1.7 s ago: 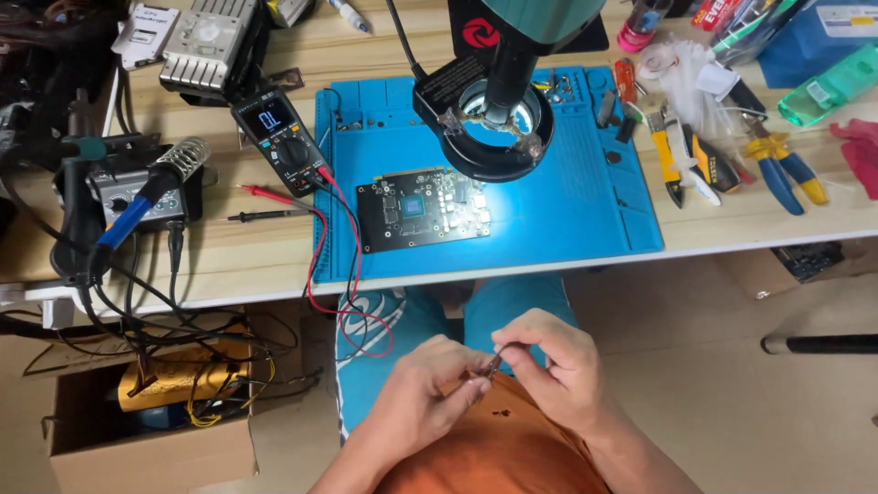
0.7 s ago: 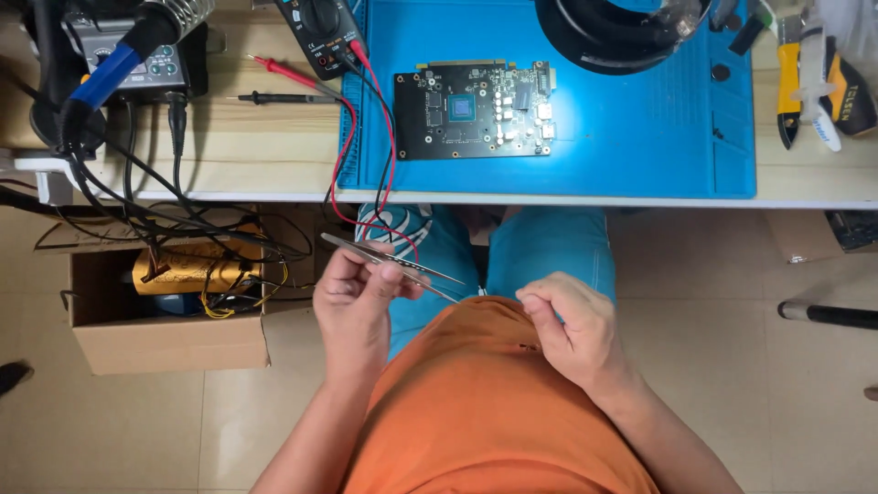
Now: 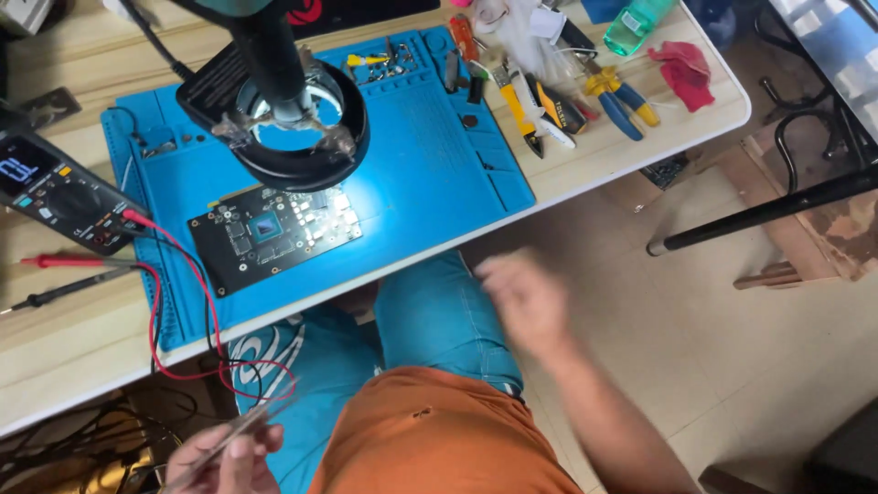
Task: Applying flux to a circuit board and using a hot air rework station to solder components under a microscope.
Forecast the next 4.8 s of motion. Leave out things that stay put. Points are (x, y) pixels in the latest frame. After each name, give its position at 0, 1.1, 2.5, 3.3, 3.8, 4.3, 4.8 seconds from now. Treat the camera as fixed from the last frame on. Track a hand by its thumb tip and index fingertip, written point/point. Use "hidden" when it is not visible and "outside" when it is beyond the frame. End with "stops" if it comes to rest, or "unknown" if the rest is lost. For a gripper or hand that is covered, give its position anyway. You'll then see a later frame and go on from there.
metal tweezers: (233, 439) (349, 389) (366, 397) (399, 402) (385, 408) (395, 401) (384, 394)
red cloth: (683, 73) (729, 180) (400, 341) (357, 394) (368, 381) (354, 394) (382, 371)
left hand: (238, 435)/(230, 429) (335, 414)/(322, 428) (369, 404)/(375, 413) (390, 393)/(405, 414) (375, 399)/(393, 425) (389, 382)/(399, 413) (384, 397)/(391, 423)
right hand: (504, 281)/(490, 283) (729, 221)/(719, 179) (445, 320)/(436, 294) (402, 373)/(387, 358) (411, 363)/(400, 346) (393, 368)/(398, 368) (419, 363)/(413, 340)

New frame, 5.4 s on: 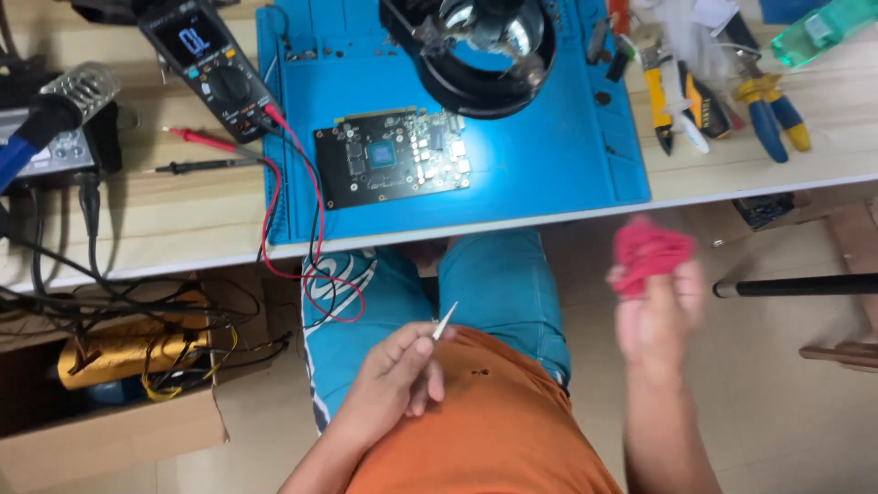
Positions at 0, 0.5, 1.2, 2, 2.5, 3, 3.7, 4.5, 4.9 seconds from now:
metal tweezers: (436, 333) (430, 333) (574, 205) (582, 135) (577, 134) (577, 134) (599, 123) hidden hidden
red cloth: (649, 255) (818, 107) stops
black hot air gun: outside outside outside outside outside (361, 366) (749, 300) (777, 193) (683, 107)
left hand: (431, 339)/(456, 342) (428, 337)/(450, 335) (239, 400)/(242, 365) outside outside (290, 467)/(283, 427) (589, 160)/(616, 139) (502, 106)/(508, 88) (425, 90)/(418, 82)

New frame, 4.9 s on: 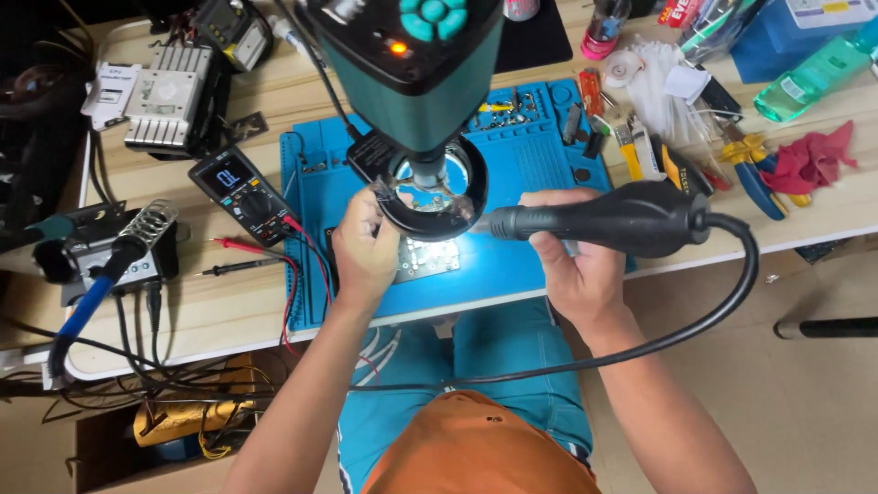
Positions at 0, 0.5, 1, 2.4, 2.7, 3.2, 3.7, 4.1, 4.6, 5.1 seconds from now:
metal tweezers: hidden hidden hidden hidden (473, 277) (541, 238) (533, 231) stops
black hot air gun: (604, 222) (565, 218) (557, 204) (612, 255) (694, 325) (642, 340) (619, 323) (601, 329) (542, 328) (434, 382)
left hand: (403, 202)/(398, 194) (407, 211)/(402, 205) (410, 231)/(407, 213) (407, 227)/(396, 218) (462, 267)/(476, 257) (538, 244)/(550, 225) (388, 299)/(374, 224) (382, 293)/(375, 217) (463, 334)/(472, 313) (431, 377)/(454, 372)
right hand: (533, 228)/(531, 199) (494, 228)/(497, 199) (491, 227)/(494, 198) (530, 248)/(566, 204) (632, 302)/(689, 272) (586, 325)/(639, 298) (576, 311)/(617, 285) (555, 320)/(595, 293) (501, 322)/(520, 299) (543, 279)/(524, 264)

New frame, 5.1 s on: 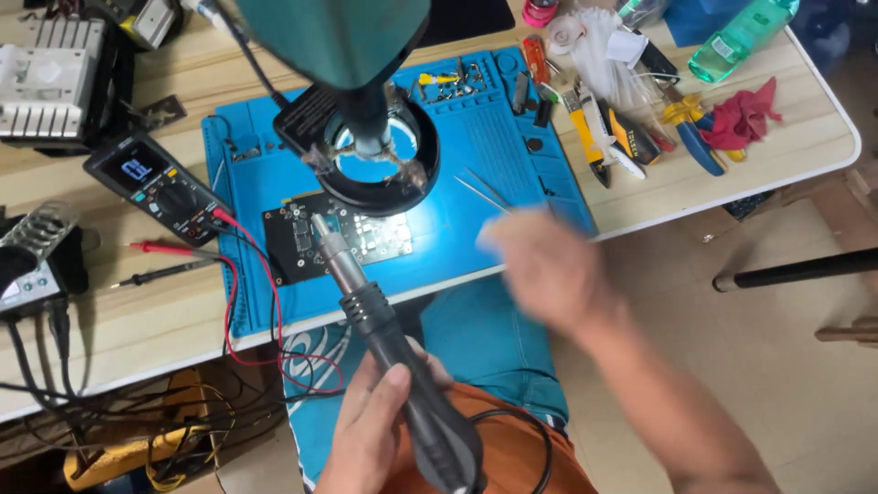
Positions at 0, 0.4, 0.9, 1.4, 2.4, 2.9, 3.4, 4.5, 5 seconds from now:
black hot air gun: (405, 370) (339, 408) (330, 417) (322, 421) (313, 428) (309, 430) (310, 416) (543, 337) (547, 329)
small dark metal plate: (543, 114) (538, 118) (521, 148) (503, 172) (400, 200) (391, 202) (379, 207) hidden hidden
left hand: (401, 366)/(425, 358) (345, 421)/(377, 405) (330, 429)/(364, 414) (323, 430)/(361, 411) (313, 444)/(350, 427) (310, 451)/(346, 432) (313, 436)/(347, 415) (376, 230)/(370, 211) (367, 225)/(378, 207)
right hand: (507, 252)/(487, 238) (534, 111)/(541, 95) (530, 152)/(532, 146) (517, 173)/(510, 168) (414, 208)/(412, 196) (405, 210)/(402, 200) (403, 232)/(401, 232) (514, 366)/(556, 327) (514, 366)/(559, 321)

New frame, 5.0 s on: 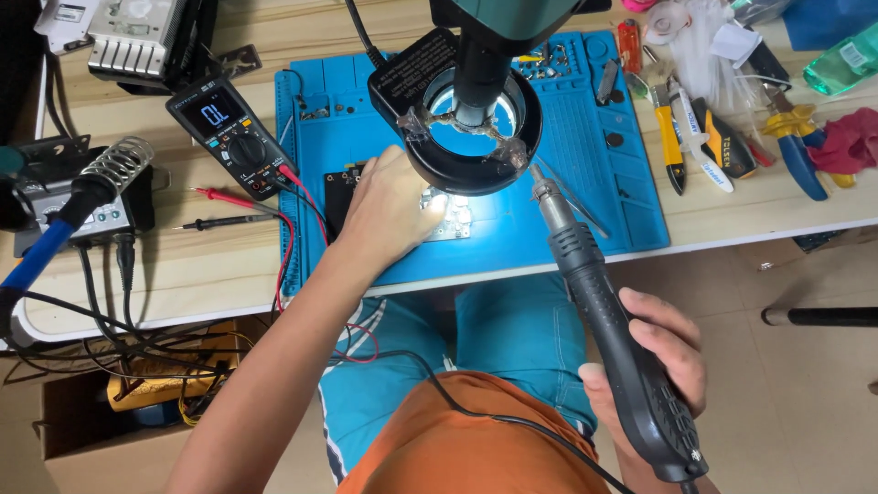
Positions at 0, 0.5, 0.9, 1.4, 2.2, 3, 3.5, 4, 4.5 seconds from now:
black hot air gun: (620, 339) (626, 342) (637, 347) (530, 363) (388, 378) (380, 381) (378, 381) (383, 380) (387, 379)
left hand: (430, 201)/(444, 184) (426, 207)/(452, 174) (436, 178)/(444, 177) (531, 361)/(549, 341) (382, 378)/(421, 362) (376, 387)/(412, 366) (374, 391)/(414, 368) (378, 390)/(417, 370) (384, 392)/(422, 371)
right hand: (577, 372)/(635, 332) (584, 377)/(641, 337) (589, 378)/(653, 339) (541, 413)/(553, 389) (480, 198)/(477, 175) (481, 192)/(472, 175) (485, 198)/(479, 188) stops

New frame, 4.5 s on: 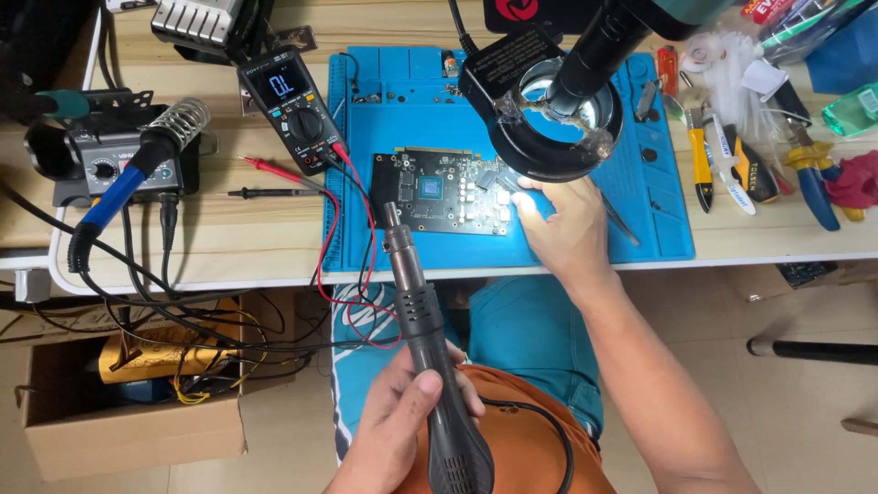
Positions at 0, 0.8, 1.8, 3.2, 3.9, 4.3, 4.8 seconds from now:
black hot air gun: (432, 360) (545, 346) (751, 340) (660, 212) (709, 233) (668, 219) (566, 363)
left hand: (434, 370)/(463, 356) (555, 363)/(554, 345) (432, 251)/(430, 227) (459, 223)/(465, 202) (476, 217)/(486, 176) (465, 215)/(479, 174) (532, 330)/(544, 283)
right hand: (524, 197)/(521, 183) (551, 385)/(572, 373) (715, 350)/(752, 304) (618, 224)/(668, 186) (652, 242)/(687, 199) (615, 229)/(657, 186) (521, 375)/(575, 327)

